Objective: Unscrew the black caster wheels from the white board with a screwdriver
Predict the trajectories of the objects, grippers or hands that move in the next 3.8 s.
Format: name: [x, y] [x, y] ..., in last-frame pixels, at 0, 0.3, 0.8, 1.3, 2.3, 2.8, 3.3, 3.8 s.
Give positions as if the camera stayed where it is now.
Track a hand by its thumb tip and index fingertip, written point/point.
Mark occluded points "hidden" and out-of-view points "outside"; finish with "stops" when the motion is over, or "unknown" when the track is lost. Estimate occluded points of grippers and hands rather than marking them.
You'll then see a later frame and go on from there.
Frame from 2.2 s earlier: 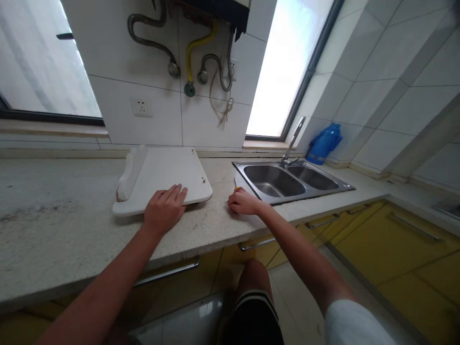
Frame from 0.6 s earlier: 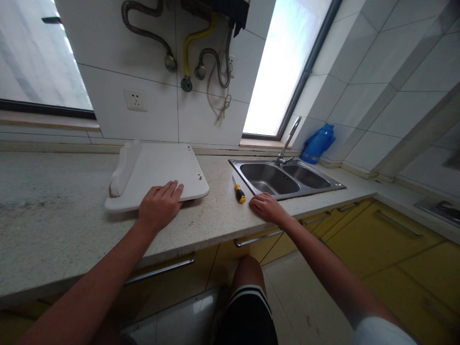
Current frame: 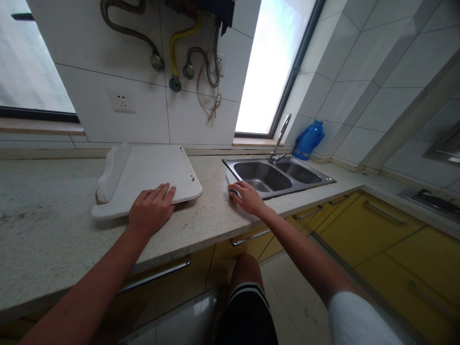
yellow and black screwdriver: [232, 190] [229, 189] [227, 192] [227, 192] [227, 192] [222, 192] [243, 203] [247, 205]
small metal screw: hidden hidden [251, 209] [252, 205] [249, 198] [249, 200] hidden hidden
right hand: [229, 194]/[229, 188] [221, 203]/[222, 200] [257, 205]/[258, 204] [249, 206]/[251, 205] [244, 196]/[246, 193] [223, 207]/[218, 198] [245, 222]/[239, 203] [248, 217]/[247, 202]

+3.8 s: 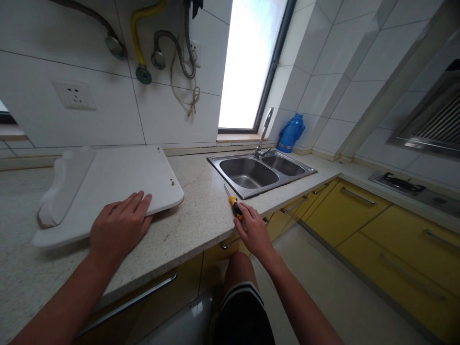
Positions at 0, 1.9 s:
white board: [115, 189] [157, 181]
left hand: [147, 210]/[151, 194] [112, 176]/[125, 184]

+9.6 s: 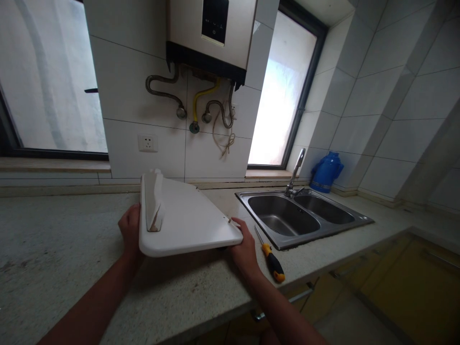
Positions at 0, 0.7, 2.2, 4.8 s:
white board: [187, 217] [189, 215] [188, 204] [170, 205]
left hand: [142, 207]/[136, 219] [148, 206]/[145, 220] [172, 209]/[171, 192] [84, 240]/[83, 241]
right hand: [229, 242]/[229, 221] [229, 240]/[231, 219] [223, 238]/[220, 227] [239, 198]/[233, 208]

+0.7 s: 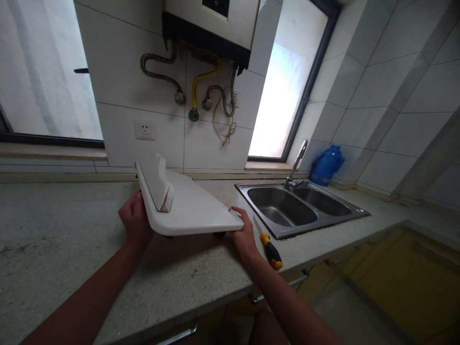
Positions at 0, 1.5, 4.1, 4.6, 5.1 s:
white board: [188, 203] [188, 192] [169, 193] [164, 199] [166, 201]
left hand: [146, 193]/[144, 207] [171, 197]/[170, 180] [82, 226]/[81, 227] [71, 235]/[67, 238] unknown
right hand: [229, 228]/[230, 209] [223, 226]/[220, 216] [239, 188]/[233, 198] [240, 191]/[232, 202] [233, 189]/[230, 200]

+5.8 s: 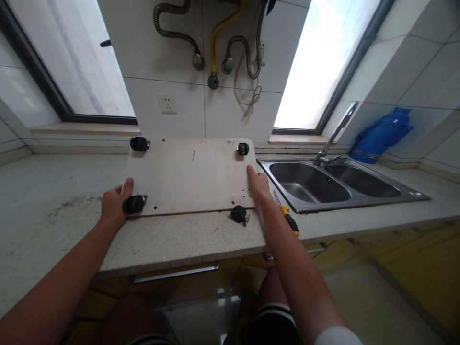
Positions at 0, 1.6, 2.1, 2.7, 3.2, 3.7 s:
white board: [193, 175] [193, 179] [191, 181] [188, 185] stops
yellow and black screwdriver: [287, 217] [287, 217] [287, 217] [288, 214] [291, 207] [310, 205]
left hand: [132, 181]/[134, 195] [141, 185]/[139, 194] [139, 186]/[134, 193] [212, 210]/[209, 208] [222, 212]/[220, 215] [220, 210]/[220, 212]

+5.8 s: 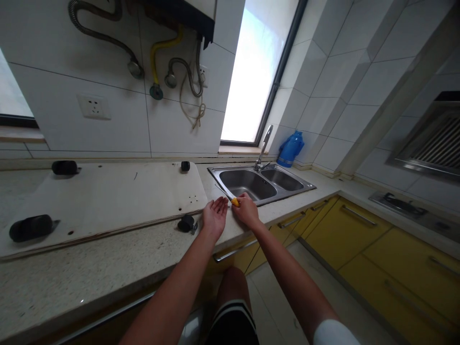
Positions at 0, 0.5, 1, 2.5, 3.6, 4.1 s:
yellow and black screwdriver: [235, 201] [233, 198] hidden [222, 194] [101, 243] [170, 176]
black caster wheel: [187, 223] [187, 223] [187, 223] [187, 223] [118, 257] outside
small metal screw: [230, 207] [230, 207] [230, 207] [212, 200] hidden hidden
left hand: [215, 201]/[219, 194] [211, 201]/[216, 194] [208, 201]/[214, 194] [192, 208]/[200, 198] [97, 259]/[104, 246] outside

